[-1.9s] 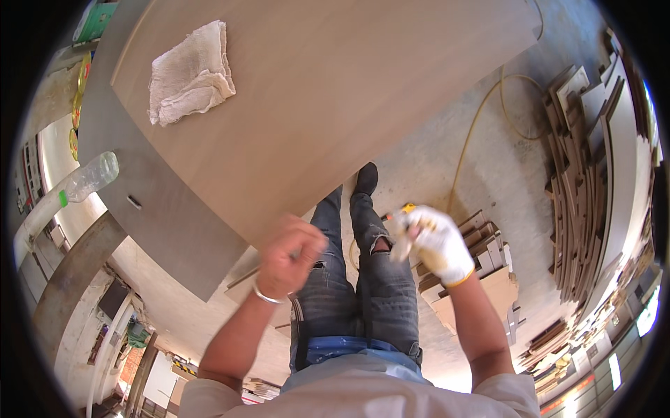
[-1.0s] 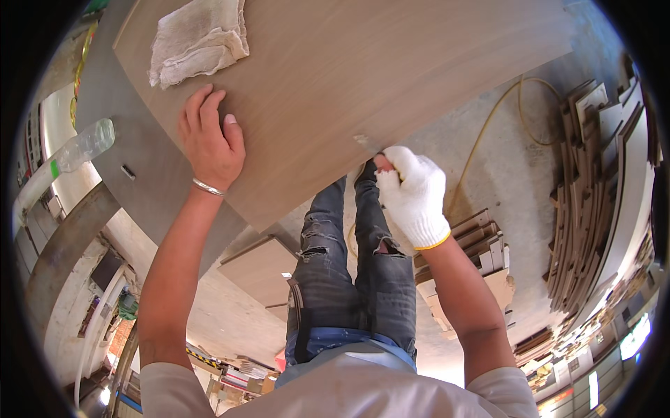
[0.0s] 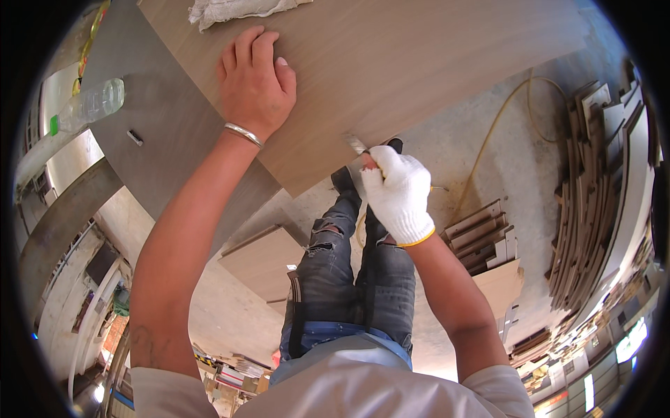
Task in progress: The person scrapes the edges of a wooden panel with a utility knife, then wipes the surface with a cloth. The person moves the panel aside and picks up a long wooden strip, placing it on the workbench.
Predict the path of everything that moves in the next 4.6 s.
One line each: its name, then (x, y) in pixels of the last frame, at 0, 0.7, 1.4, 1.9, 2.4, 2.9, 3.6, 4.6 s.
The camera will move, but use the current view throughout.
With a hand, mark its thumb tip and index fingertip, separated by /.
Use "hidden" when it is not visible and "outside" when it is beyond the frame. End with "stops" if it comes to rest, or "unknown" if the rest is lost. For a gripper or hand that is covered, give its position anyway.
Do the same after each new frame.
utility knife with metal blade: (361, 149) (414, 115) (410, 120) (400, 122) (394, 125) (351, 152) (318, 179) (339, 166)
right hand: (365, 162)/(372, 162) (414, 126)/(419, 128) (408, 132)/(414, 133) (403, 131)/(411, 137) (400, 134)/(406, 136) (359, 163)/(365, 164) (321, 189)/(328, 190) (341, 179)/(347, 180)

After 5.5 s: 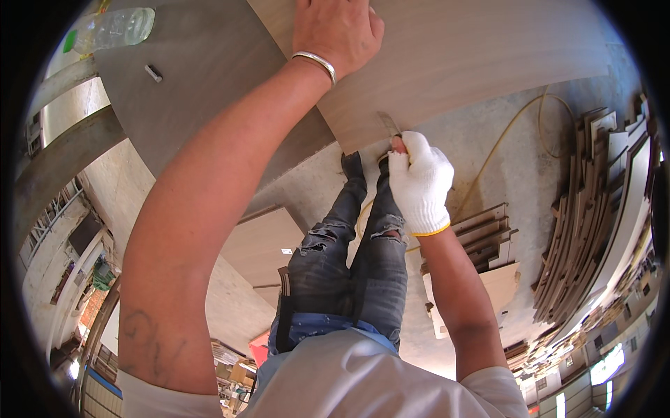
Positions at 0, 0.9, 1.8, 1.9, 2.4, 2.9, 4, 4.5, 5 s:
utility knife with metal blade: (394, 130) (397, 129) (394, 129) (387, 129) (393, 130) (373, 138) (364, 143) (361, 146) (352, 153)
right hand: (393, 143)/(399, 146) (397, 141)/(401, 142) (392, 141)/(400, 145) (387, 144)/(394, 146) (392, 142)/(399, 146) (378, 152)/(384, 152) (365, 157)/(369, 155) (363, 158)/(368, 159) (355, 166)/(360, 167)

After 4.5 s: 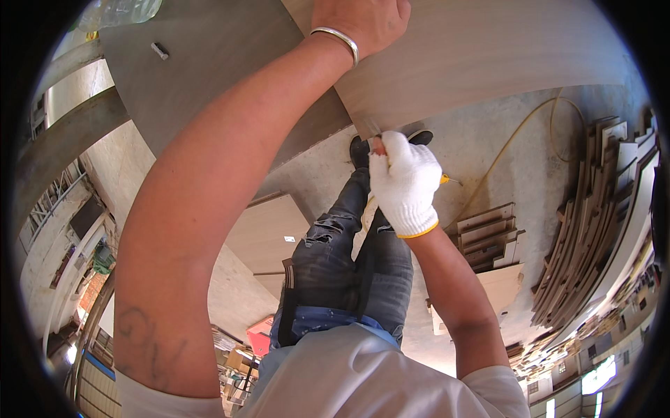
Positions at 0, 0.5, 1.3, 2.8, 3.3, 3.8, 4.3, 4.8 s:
utility knife with metal blade: (376, 133) (366, 139) (412, 120) (395, 172) (553, 91) (619, 91) hidden hidden
left hand: outside outside outside (365, 3)/outside (345, 19)/outside (364, 45)/(343, 1) unknown
right hand: (377, 146)/(382, 147) (369, 153)/(374, 155) (409, 138)/(416, 135) (396, 179)/(396, 170) (555, 96)/(548, 93) (619, 94)/(615, 94) unknown

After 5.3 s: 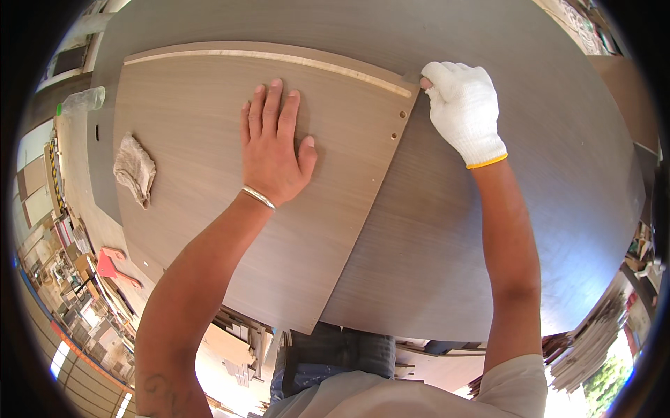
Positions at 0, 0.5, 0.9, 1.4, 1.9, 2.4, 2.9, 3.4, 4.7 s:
utility knife with metal blade: (418, 79) (420, 85) (419, 86) (414, 93) (415, 94) (407, 111) (413, 97) (410, 106) (407, 116)
right hand: (432, 82)/(432, 84) (433, 93)/(434, 94) (434, 96)/(433, 94) (423, 100)/(426, 102) (428, 104)/(429, 102) (420, 118)/(420, 118) (425, 105)/(427, 105) (420, 112)/(423, 113) (418, 124)/(418, 124)

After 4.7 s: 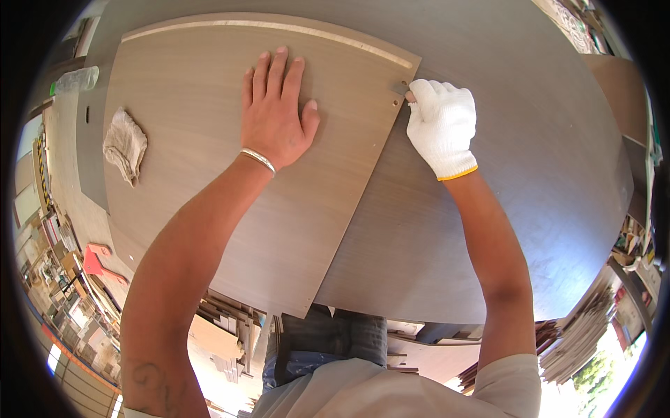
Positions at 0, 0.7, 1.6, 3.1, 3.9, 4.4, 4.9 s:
utility knife with metal blade: (404, 90) (395, 108) (380, 140) (367, 181) (362, 191) (374, 165) (390, 130)
left hand: (305, 100)/(300, 58) (306, 97)/(299, 57) (308, 93)/(299, 55) stops
right hand: (414, 98)/(415, 97) (406, 115)/(407, 116) (391, 150)/(394, 150) (375, 187)/(377, 189) (374, 194)/(376, 195) (383, 174)/(384, 174) (395, 141)/(400, 143)

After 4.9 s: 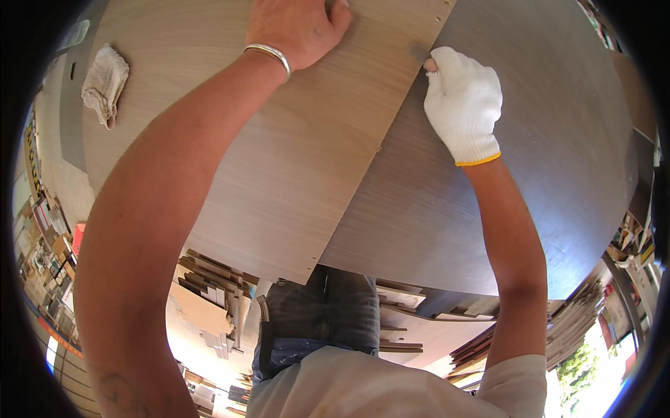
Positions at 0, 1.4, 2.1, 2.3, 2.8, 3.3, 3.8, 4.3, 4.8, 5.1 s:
utility knife with metal blade: (424, 55) (438, 45) (419, 66) (404, 94) (394, 112) (365, 167) (388, 132) (344, 209) (363, 179) (340, 218)
right hand: (429, 68)/(435, 70) (441, 53)/(448, 58) (426, 77)/(429, 77) (414, 104)/(415, 103) (403, 125)/(408, 126) (377, 176)/(380, 179) (394, 144)/(399, 150) (358, 219)/(361, 220) (369, 189)/(377, 194) (349, 225)/(356, 230)

